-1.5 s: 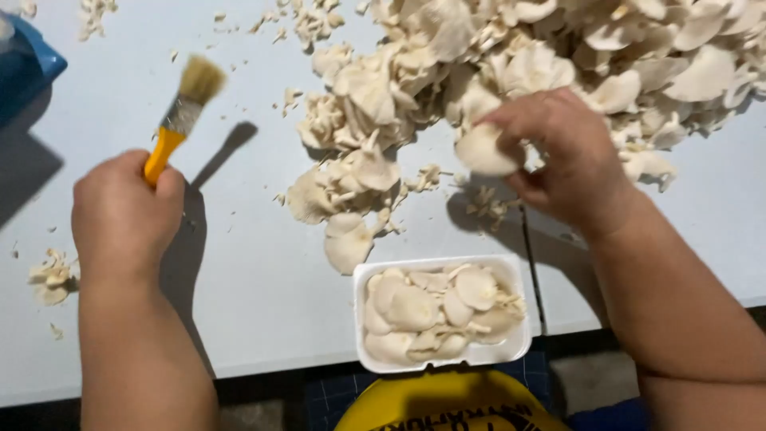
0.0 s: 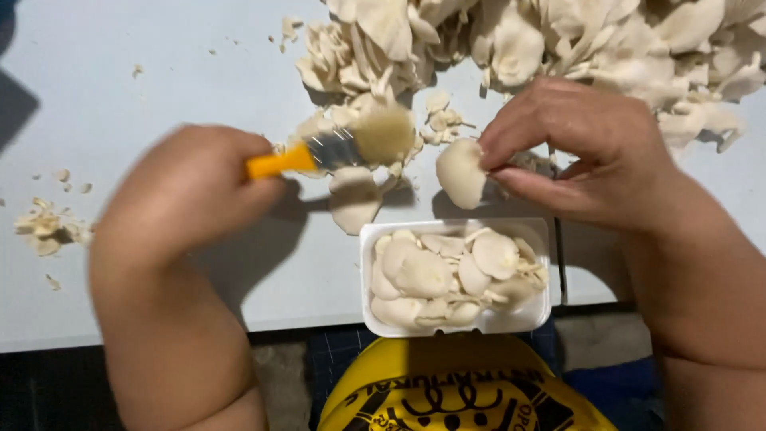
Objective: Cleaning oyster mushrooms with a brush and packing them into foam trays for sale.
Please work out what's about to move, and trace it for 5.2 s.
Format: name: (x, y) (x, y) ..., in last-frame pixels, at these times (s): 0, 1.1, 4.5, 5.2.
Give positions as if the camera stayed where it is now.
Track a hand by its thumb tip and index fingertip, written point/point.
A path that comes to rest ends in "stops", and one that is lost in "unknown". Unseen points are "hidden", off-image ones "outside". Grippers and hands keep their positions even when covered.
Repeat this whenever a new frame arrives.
yellow-handled brush: (329, 151) (288, 116) (360, 159) (347, 129)
rounded oyster mushroom: (461, 174) (501, 301) (504, 290) (504, 290)
two-capped oyster mushroom cluster: hidden hidden (579, 73) (470, 196)
left hand: (278, 184)/(276, 203) (232, 166)/(223, 187) (320, 185)/(327, 201) (286, 168)/(277, 190)
right hand: (490, 174)/(492, 166) (535, 322)/(528, 316) (626, 72)/(615, 64) (526, 203)/(519, 191)

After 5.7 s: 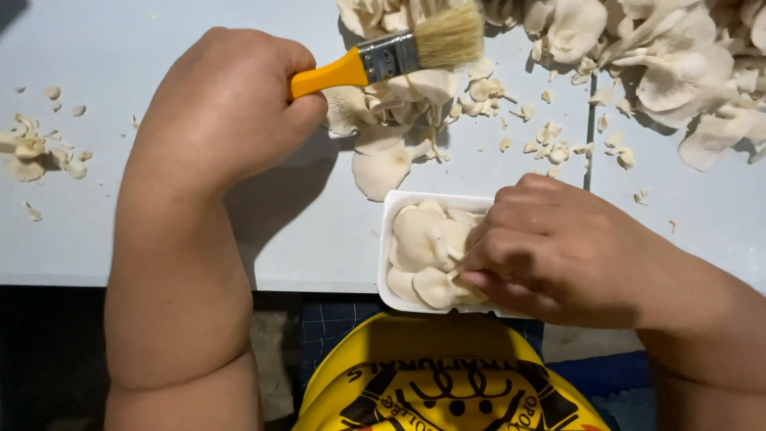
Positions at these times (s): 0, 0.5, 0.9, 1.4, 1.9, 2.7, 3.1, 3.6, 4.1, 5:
yellow-handled brush: (383, 59) outside outside outside (288, 7) (292, 13) (310, 22) (312, 25) (315, 20) (307, 19)
ruffled oyster mushroom: (574, 26) (574, 26) (574, 26) (569, 18) (539, 34) (496, 58) stops
tiny oyster mushroom: hidden hidden hidden hidden hidden (565, 123) (579, 224) (561, 234) stops
left hand: (293, 101)/(279, 118) (212, 52)/(194, 68) (144, 42)/(137, 57) (208, 64)/(191, 86) (220, 68)/(212, 96) (226, 71)/(212, 100) (240, 76)/(224, 104) (238, 78)/(223, 103) (240, 75)/(230, 103) (231, 74)/(223, 102)
right hand: (460, 285)/(481, 279) (554, 137)/(560, 142) (615, 24)/(619, 15) (600, 25)/(612, 11) (483, 85)/(458, 56) (593, 116)/(592, 121) (594, 235)/(602, 232) (576, 250)/(585, 244) (613, 188)/(605, 175) (496, 19)/(518, 1)

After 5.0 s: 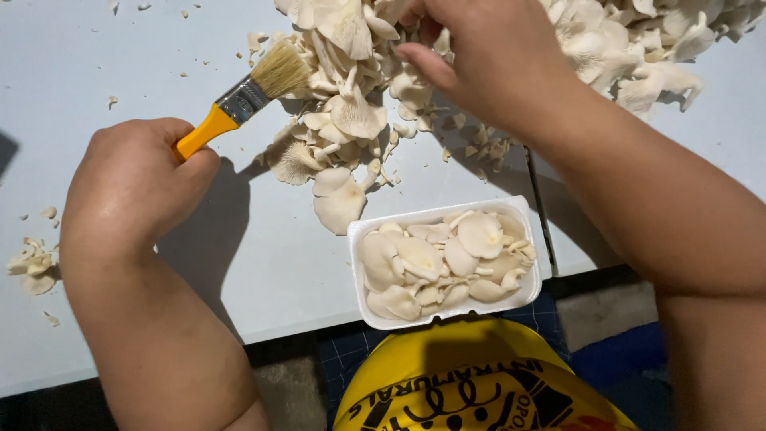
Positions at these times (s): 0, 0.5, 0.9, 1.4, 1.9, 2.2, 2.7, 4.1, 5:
yellow-handled brush: (241, 102) (242, 103) (244, 102) (261, 103) (301, 62) (294, 53) (183, 59) (202, 66) (201, 71)
mushroom stem scrap: hidden hidden hidden hidden hidden (24, 230) (55, 269) stops
left hand: (187, 164)/(186, 188) (189, 165)/(193, 186) (190, 166)/(197, 186) (209, 159)/(211, 176) (265, 125)/(276, 118) (216, 101)/(176, 78) (162, 117)/(173, 115) (166, 140)/(162, 160) (167, 140)/(159, 161)
right hand: (398, 59)/(411, 40) (440, 27)/(439, 23) unknown

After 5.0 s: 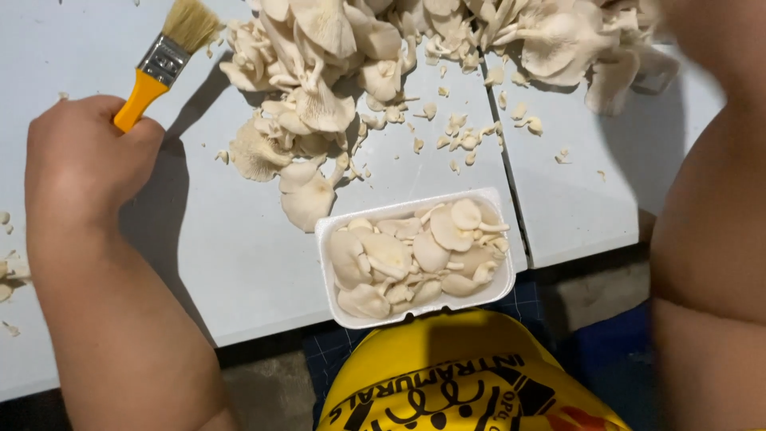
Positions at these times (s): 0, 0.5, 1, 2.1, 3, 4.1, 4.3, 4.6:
yellow-handled brush: (162, 62) (169, 73) (163, 70) (294, 118) (349, 137) (239, 107) (232, 110) (243, 141)
broad flat oyster mushroom: hidden hidden outside (412, 18) (376, 121) (380, 262) stops
left hand: (129, 136)/(122, 159) (138, 140)/(136, 169) (136, 140)/(123, 166) (244, 167)/(236, 185) (277, 180)/(279, 180) (173, 168)/(166, 187) (174, 170)/(167, 189) (179, 190)/(180, 213)

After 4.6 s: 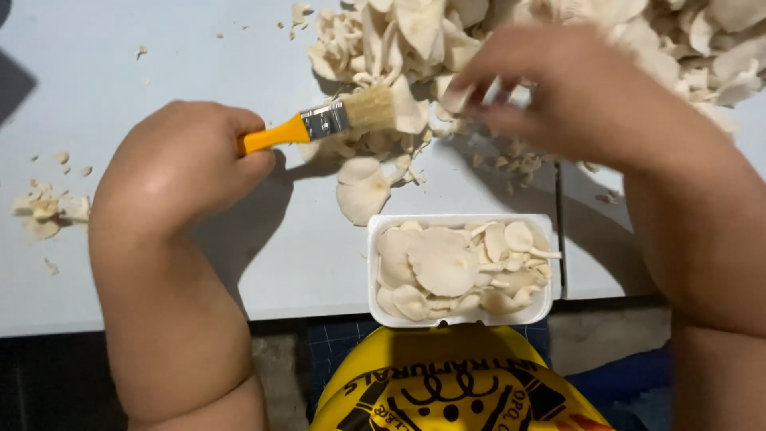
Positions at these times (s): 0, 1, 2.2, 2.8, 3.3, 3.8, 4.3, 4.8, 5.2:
yellow-handled brush: (321, 121) (385, 152) (402, 161) (381, 140) (386, 144) (381, 144) (375, 142) (369, 144) (362, 140)
fan-shaped oyster mushroom: (363, 190) (475, 145) (484, 150) (458, 327) (442, 303) stops
left hand: (254, 156)/(247, 179) (320, 176)/(317, 191) (335, 179)/(326, 204) (304, 168)/(297, 182) (308, 170)/(303, 184) (307, 170)/(297, 189) (307, 167)/(299, 185) (308, 167)/(295, 193) (304, 166)/(291, 190)
right hand: (470, 110)/(454, 104) (508, 145)/(508, 138) (524, 143)/(526, 119) (510, 346)/(496, 339) (484, 300)/(457, 302) (489, 338)/(468, 329) (627, 45)/(603, 37) (601, 39)/(614, 30) (607, 37)/(617, 15)

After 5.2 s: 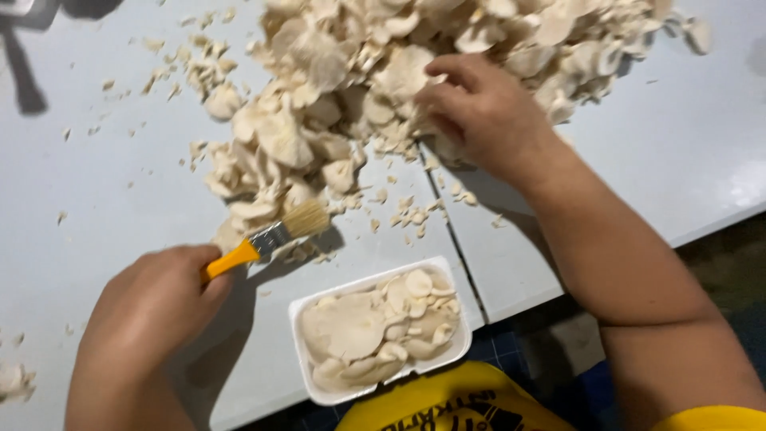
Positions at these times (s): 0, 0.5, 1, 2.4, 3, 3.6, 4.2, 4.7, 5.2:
yellow-handled brush: (267, 239) (260, 241) (254, 242) (266, 240) (303, 224) (315, 226) (282, 212) (285, 216) (283, 219)
large long-stemmed oyster mushroom: (468, 141) (468, 141) (480, 136) (457, 106) (359, 165) (362, 163) (391, 307) (380, 330) (381, 334)
left hand: (215, 280)/(211, 302) (210, 278)/(209, 299) (205, 280)/(200, 302) (213, 278)/(211, 300) (261, 268)/(255, 276) (263, 270)/(256, 280) (232, 259)/(226, 274) stops
right hand: (426, 113)/(424, 99) (459, 108)/(460, 98) (517, 141)/(517, 131) (482, 105)/(485, 94) (385, 195)/(395, 179) (387, 195)/(403, 183) (427, 309)/(435, 294) (408, 336)/(409, 330) (420, 357)/(401, 327)

